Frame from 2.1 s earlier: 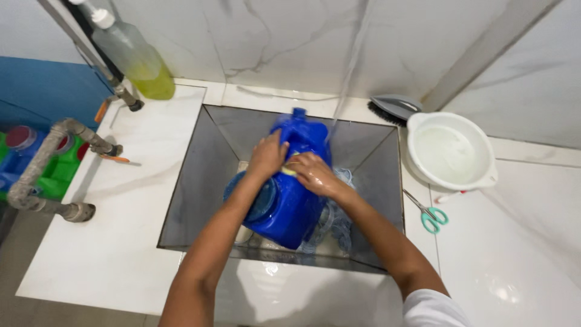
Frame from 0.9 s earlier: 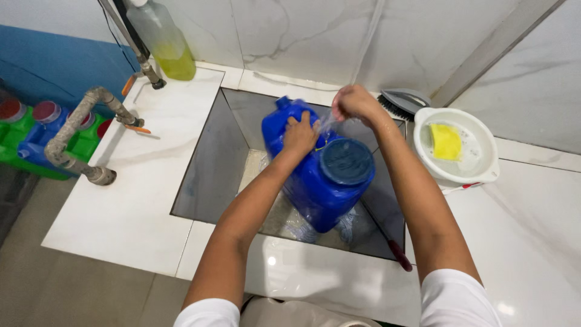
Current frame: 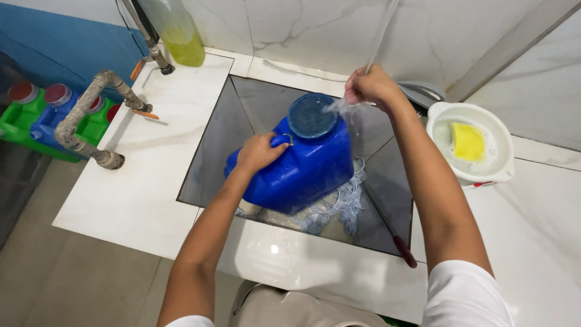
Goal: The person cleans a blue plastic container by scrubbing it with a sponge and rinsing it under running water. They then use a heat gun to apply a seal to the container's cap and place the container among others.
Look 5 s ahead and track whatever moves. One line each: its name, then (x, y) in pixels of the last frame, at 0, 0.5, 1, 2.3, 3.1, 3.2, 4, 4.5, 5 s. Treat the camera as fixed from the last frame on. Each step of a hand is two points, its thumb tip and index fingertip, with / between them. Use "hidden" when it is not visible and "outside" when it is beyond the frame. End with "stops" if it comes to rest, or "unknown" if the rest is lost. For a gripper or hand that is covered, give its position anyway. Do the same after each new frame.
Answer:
large blue plastic container: (295, 165) (333, 156) (327, 160) (341, 169) (324, 171) (326, 171) (335, 170) (333, 166) (321, 160)
round blue cap: (312, 115) (312, 115) (381, 120) (374, 156) (346, 110) (333, 108) (333, 104) (320, 88) (366, 139)
left hand: (287, 145)/(277, 140) (348, 112)/(340, 113) (345, 149)/(342, 140) (349, 153)/(346, 150) (321, 162)/(319, 155) (331, 167)/(330, 159) (338, 165)/(334, 153) (344, 158)/(337, 136) (331, 138)/(321, 127)
right hand: (354, 82)/(349, 87) (360, 71)/(350, 75) (358, 118)/(382, 103) (365, 161)/(379, 131) (394, 99)/(389, 95) (370, 105)/(368, 96) (373, 92)/(368, 91) (367, 79)/(364, 81) (383, 124)/(379, 119)

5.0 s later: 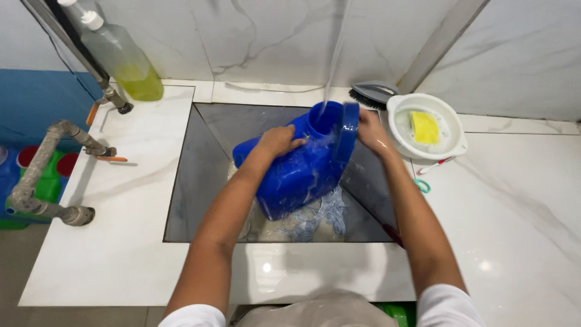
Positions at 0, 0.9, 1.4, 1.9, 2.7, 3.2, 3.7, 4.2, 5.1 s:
large blue plastic container: (298, 165) (281, 167) (302, 161) (281, 169) (228, 137) (221, 131) (248, 139) (292, 166) (291, 170)
round blue cap: (347, 133) (414, 203) stops
left hand: (302, 143)/(291, 134) (272, 151)/(264, 147) (300, 130)/(297, 129) (270, 162)/(265, 158) (200, 129)/(181, 142) (183, 116)/(159, 138) (194, 134)/(184, 130) (291, 151)/(281, 152) (224, 166)/(232, 169)
right hand: (348, 121)/(343, 117) (315, 100)/(309, 103) (327, 81)/(317, 89) (325, 98)/(320, 106) (298, 130)/(296, 132) (301, 120)/(297, 115) (317, 118)/(316, 122) (322, 85)/(317, 93) (289, 137)/(298, 112)

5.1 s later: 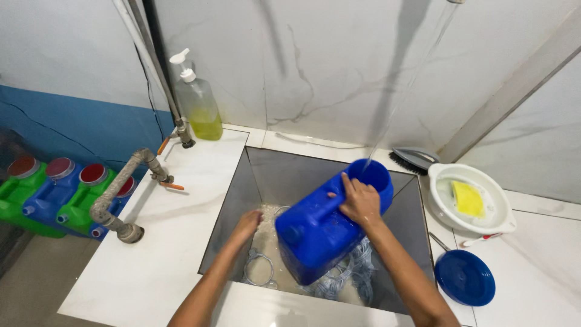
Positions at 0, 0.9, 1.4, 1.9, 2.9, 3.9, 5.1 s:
large blue plastic container: (329, 223) (296, 140) (300, 138) (301, 147) (340, 167) (402, 186) (402, 187)
orange valve lever: (172, 186) hidden hidden hidden hidden (151, 167) (171, 185)
left hand: (260, 208)/(266, 213) (175, 181)/(195, 181) (177, 175)/(194, 176) (178, 177)/(196, 182) (217, 84)/(226, 75) (163, 163)/(139, 154) (198, 197)/(176, 172)
right hand: (331, 190)/(342, 168) (392, 83)/(394, 83) (392, 96)/(401, 105) (394, 103)/(398, 109) (361, 186)/(349, 183) (352, 210)/(343, 206) (356, 206)/(349, 201)

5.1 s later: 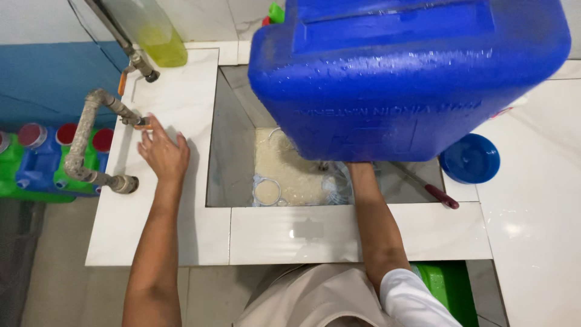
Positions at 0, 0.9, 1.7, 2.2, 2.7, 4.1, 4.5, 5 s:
large blue plastic container: (399, 77) (274, 48) (240, 37) (347, 47) outside outside outside outside
round blue cap: (470, 159) (470, 159) (470, 159) (470, 159) (470, 159) (470, 159) (470, 159) (486, 154)
orange valve lever: (143, 126) (155, 123) stops
left hand: (179, 134)/(144, 111) (208, 97)/(229, 80) (130, 60)/(158, 34) (220, 64)/(246, 43) (517, 106)/(521, 66) outside/(549, 296) (490, 195)/(490, 187) (454, 165)/(458, 167)
right hand: (351, 109)/(343, 107) (392, 64)/(387, 58) (352, 92)/(349, 95) (439, 120)/(427, 109) outside outside outside (542, 306)/(558, 306)

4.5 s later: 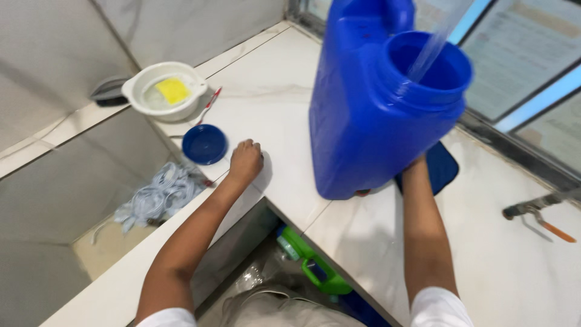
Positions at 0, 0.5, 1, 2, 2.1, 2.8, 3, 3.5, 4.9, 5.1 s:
round blue cap: (204, 144) (206, 139) (52, 140) (302, 202) (363, 233) outside outside outside outside outside
white printed plastic seal band: hidden hidden hidden hidden hidden hidden hidden outside (520, 249) (517, 249)
left hand: (259, 158)/(257, 152) (229, 155)/(233, 154) (98, 149)/(102, 147) (297, 184)/(296, 183) (346, 206)/(343, 205) (519, 260)/(520, 265) (519, 259)/(520, 263) (563, 282)/(567, 288) (509, 229)/(513, 230) (512, 231)/(517, 232)
right hand: (403, 113)/(398, 109) (319, 202)/(323, 196) (189, 183)/(182, 170) (427, 247)/(429, 240) (493, 284)/(496, 278) outside outside outside (536, 288)/(541, 269) (527, 285)/(543, 261)

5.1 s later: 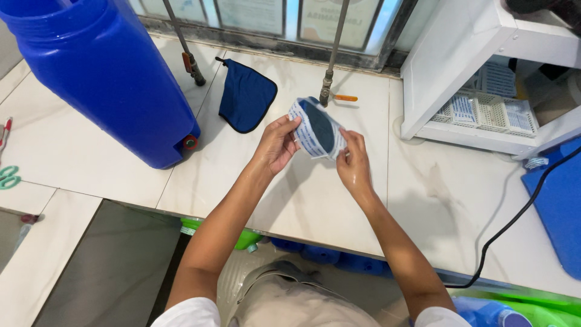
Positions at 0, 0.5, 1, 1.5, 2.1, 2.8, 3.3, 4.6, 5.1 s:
round blue cap: (316, 127) (334, 135) (349, 135) (349, 108) (328, 94) (290, 86) (277, 86) (281, 97) (284, 103)
white printed plastic seal band: (317, 130) (329, 135) (344, 134) (350, 107) (331, 92) (294, 82) (280, 82) (266, 100) (272, 102)
red and black heat gun: (545, 7) (545, 7) (545, 7) outside outside (386, 159) (367, 157) (390, 154) (385, 139)
left hand: (298, 118)/(306, 117) (326, 136)/(332, 130) (342, 130)/(349, 125) (346, 95)/(350, 96) (326, 80)/(331, 81) (286, 72)/(287, 74) (271, 72)/(273, 72) (257, 88)/(265, 81) (268, 94)/(273, 88)
right hand: (343, 153)/(340, 130) (347, 135)/(346, 117) (362, 135)/(359, 116) (528, 23)/(560, 6) (547, 48)/(548, 43) (367, 185)/(364, 176) (351, 182)/(349, 173) (385, 179)/(369, 176) (381, 165)/(363, 164)

